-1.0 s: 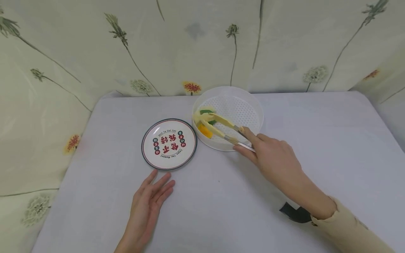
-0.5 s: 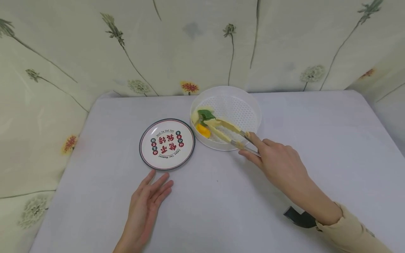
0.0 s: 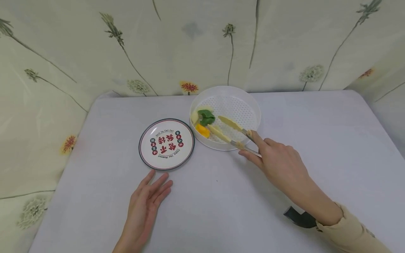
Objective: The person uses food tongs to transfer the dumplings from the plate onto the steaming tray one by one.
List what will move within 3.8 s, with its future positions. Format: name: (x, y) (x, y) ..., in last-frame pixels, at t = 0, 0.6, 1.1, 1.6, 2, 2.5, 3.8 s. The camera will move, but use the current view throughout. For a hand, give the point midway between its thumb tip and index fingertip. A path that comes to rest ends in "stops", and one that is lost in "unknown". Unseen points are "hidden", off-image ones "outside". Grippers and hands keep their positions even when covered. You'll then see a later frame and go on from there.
yellow-tipped metal food tongs: (235, 136) (244, 140) (253, 146) (235, 153) (224, 156) (211, 162) (193, 158)
right hand: (251, 145) (260, 148) (270, 156) (252, 162) (241, 165) (226, 168) (207, 164)

